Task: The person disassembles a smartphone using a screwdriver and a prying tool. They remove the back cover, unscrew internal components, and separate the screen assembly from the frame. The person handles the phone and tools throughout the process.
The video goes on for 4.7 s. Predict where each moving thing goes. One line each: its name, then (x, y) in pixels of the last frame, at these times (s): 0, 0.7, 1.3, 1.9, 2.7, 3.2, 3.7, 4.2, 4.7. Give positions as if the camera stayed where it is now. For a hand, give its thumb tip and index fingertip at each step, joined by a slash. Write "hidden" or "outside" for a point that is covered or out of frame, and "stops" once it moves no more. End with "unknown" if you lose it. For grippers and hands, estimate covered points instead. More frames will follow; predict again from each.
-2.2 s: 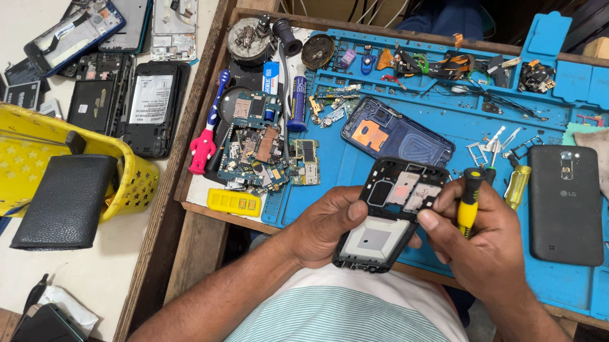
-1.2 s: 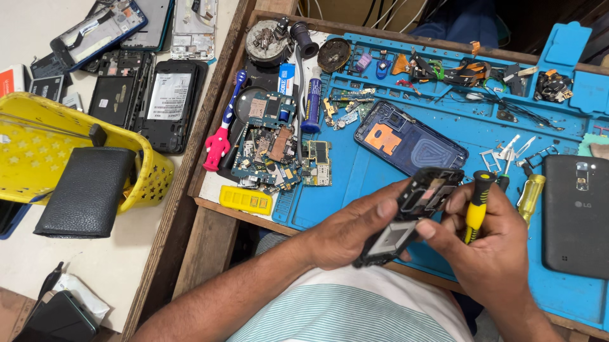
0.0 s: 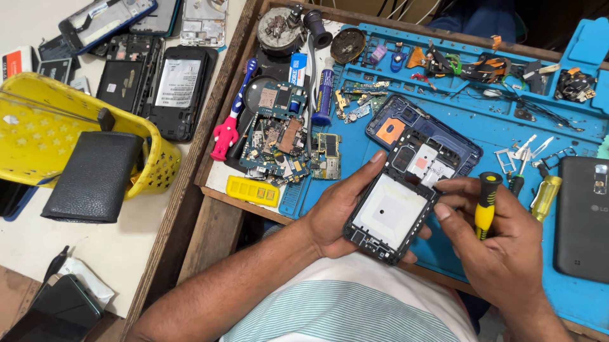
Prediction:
opened black smartphone body: (401, 199) (402, 195) (405, 194) (409, 189) (401, 178) (399, 171) (399, 172) (395, 171) (392, 180)
yellow and black screwdriver: (485, 210) (485, 206) (491, 208) (430, 260) (447, 250) (445, 252) (444, 253) (447, 253) (459, 255)
left hand: (375, 155)/(426, 183) (374, 155)/(430, 180) (377, 161)/(424, 175) (383, 165)/(433, 168) (366, 154)/(421, 156) (361, 151)/(417, 155) (358, 147)/(418, 152) (355, 148)/(415, 149) (357, 149)/(415, 161)
right hand: (444, 210)/(445, 187) (441, 209)/(440, 188) (445, 212)/(447, 189) (418, 248)/(405, 215) (410, 236)/(414, 214) (398, 250)/(411, 220) (396, 251)/(411, 218) (403, 244)/(412, 214) (411, 245)/(424, 214)

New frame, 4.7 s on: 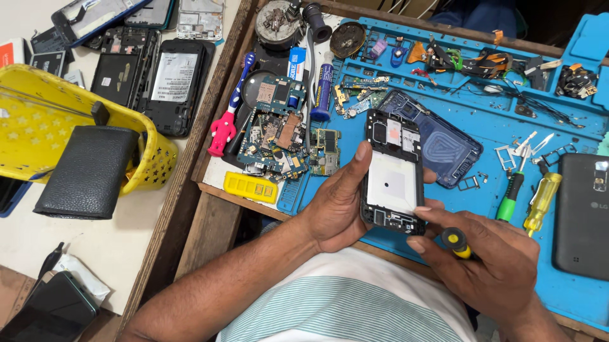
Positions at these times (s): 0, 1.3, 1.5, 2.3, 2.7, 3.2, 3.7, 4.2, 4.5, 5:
opened black smartphone body: (393, 173) (409, 173) (410, 177) (406, 179) (420, 193) (435, 207) (445, 216) (436, 229) (439, 236) (427, 234)
yellow and black screwdriver: (460, 248) (540, 209) (554, 201) (534, 202) (562, 193) (551, 193) (551, 194) (540, 195) (539, 199) (520, 197)
left hand: (358, 142)/(415, 154) (371, 149)/(433, 164) (373, 152)/(432, 165) (369, 151)/(431, 170) (387, 165)/(445, 189) (408, 185)/(446, 206) (420, 212)/(438, 179) (415, 207)/(427, 168) (415, 202)/(424, 170) (400, 177)/(404, 179)
right hand: (412, 239)/(424, 207) (475, 207)/(494, 185) (517, 223)/(519, 199) (512, 213)/(491, 209) (524, 190)/(518, 194) (506, 187)/(506, 174) (509, 187)/(507, 173) (491, 193)/(491, 177) (487, 200)/(488, 183) (485, 197)/(478, 186)

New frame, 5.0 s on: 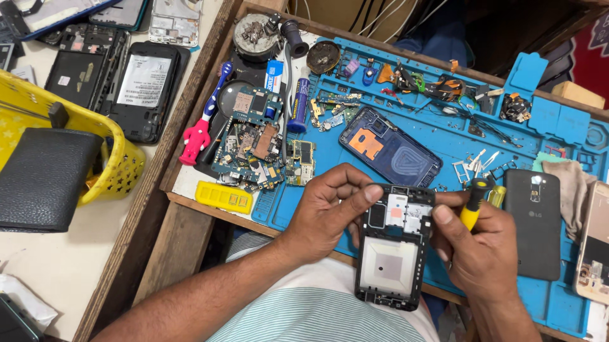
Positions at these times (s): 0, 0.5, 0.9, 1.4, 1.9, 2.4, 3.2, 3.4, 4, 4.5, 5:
opened black smartphone body: (394, 247) (388, 234) (378, 238) (397, 219) (403, 207) (405, 204) (425, 182) (429, 182) (414, 171) (409, 175) (402, 173)
yellow and black screwdriver: (470, 213) (454, 223) (444, 228) (461, 215) (466, 214) (464, 216) (476, 215) (478, 217) (473, 212) (469, 212) (463, 211)
left hand: (372, 193)/(374, 195) (388, 218)/(389, 203) (383, 208)/(384, 213) (390, 228)/(393, 209) (389, 224)/(393, 212) (389, 223)/(394, 209) (388, 223)/(392, 210) (386, 220)/(387, 213) (381, 212)/(381, 204) (377, 205)/(383, 204) (367, 190)/(383, 190)
right hand: (442, 212)/(436, 202) (420, 231)/(422, 211) (409, 238)/(410, 217) (430, 217)/(426, 204) (433, 217)/(431, 191) (427, 222)/(430, 195) (433, 218)/(446, 196) (431, 219)/(446, 200) (443, 208)/(433, 192) (440, 209)/(431, 195) (432, 213)/(429, 194)

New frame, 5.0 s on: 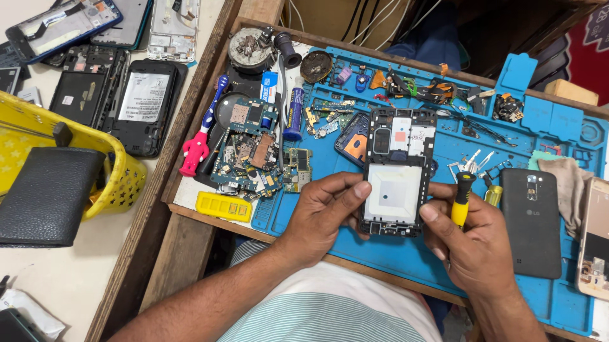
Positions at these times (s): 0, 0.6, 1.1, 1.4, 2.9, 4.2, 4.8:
opened black smartphone body: (398, 172) (417, 155) (423, 154) (425, 154) (406, 158) (402, 150) (384, 150)
yellow and black screwdriver: (461, 207) (470, 204) (475, 203) (476, 204) (497, 200) (443, 263) (446, 291)
left hand: (362, 189)/(379, 190) (374, 211)/(378, 174) (370, 202)/(383, 176) (367, 199)/(382, 175) (371, 203)/(376, 182) (374, 206)/(373, 182) (377, 209)/(369, 196)
right hand: (429, 210)/(427, 192) (437, 205)/(440, 184) (441, 201)/(440, 182) (440, 203)/(440, 183) (473, 195)/(464, 182) (432, 248)/(433, 243) (453, 305)/(456, 284)

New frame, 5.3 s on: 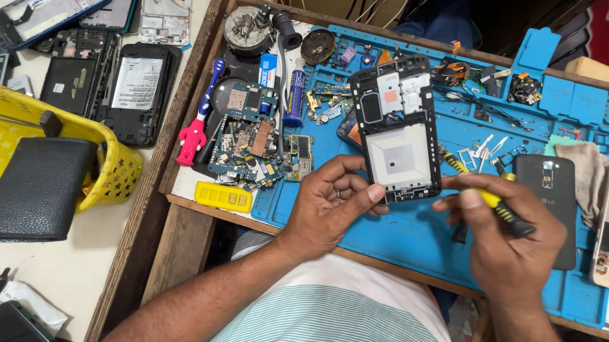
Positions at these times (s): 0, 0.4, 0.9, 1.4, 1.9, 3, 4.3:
opened black smartphone body: (397, 130) (404, 133) (411, 149) (414, 150) (413, 133) (436, 156) (419, 183)
yellow and black screwdriver: (486, 196) (480, 196) (484, 200) (486, 204) (473, 198) (478, 193) hidden
left hand: (375, 192)/(377, 166) (376, 192)/(380, 165) (377, 192)/(382, 164) (376, 192)/(383, 163) (372, 187)/(377, 153) (383, 205)/(391, 177) (393, 245)/(392, 209)
right hand: (469, 193)/(467, 179) (447, 199)/(456, 187) (450, 201)/(460, 191) (451, 204)/(466, 193) (445, 201)/(451, 189) (452, 197)/(460, 180) unknown

